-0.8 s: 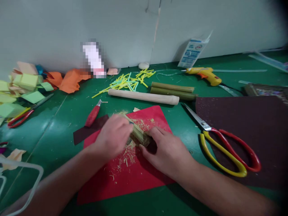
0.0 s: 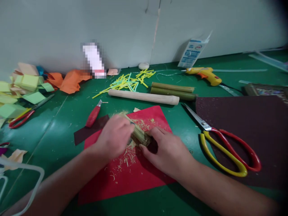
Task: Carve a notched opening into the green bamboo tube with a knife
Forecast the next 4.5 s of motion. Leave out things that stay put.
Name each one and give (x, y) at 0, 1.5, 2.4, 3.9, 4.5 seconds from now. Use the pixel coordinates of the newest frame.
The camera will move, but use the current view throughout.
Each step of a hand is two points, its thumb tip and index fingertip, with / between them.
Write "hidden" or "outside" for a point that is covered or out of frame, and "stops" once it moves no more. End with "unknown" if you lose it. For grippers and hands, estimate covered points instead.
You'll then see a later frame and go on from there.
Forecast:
small dark carving blade: (132, 124) (123, 118) (130, 124) (121, 117) (123, 118)
left hand: (129, 126)/(131, 127) (128, 126)/(130, 128) (126, 124)/(129, 123) (122, 119)/(124, 118) (128, 125)/(129, 125)

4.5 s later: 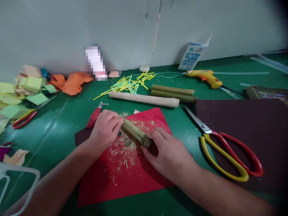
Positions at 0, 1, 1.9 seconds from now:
small dark carving blade: (123, 121) (133, 127) (126, 124)

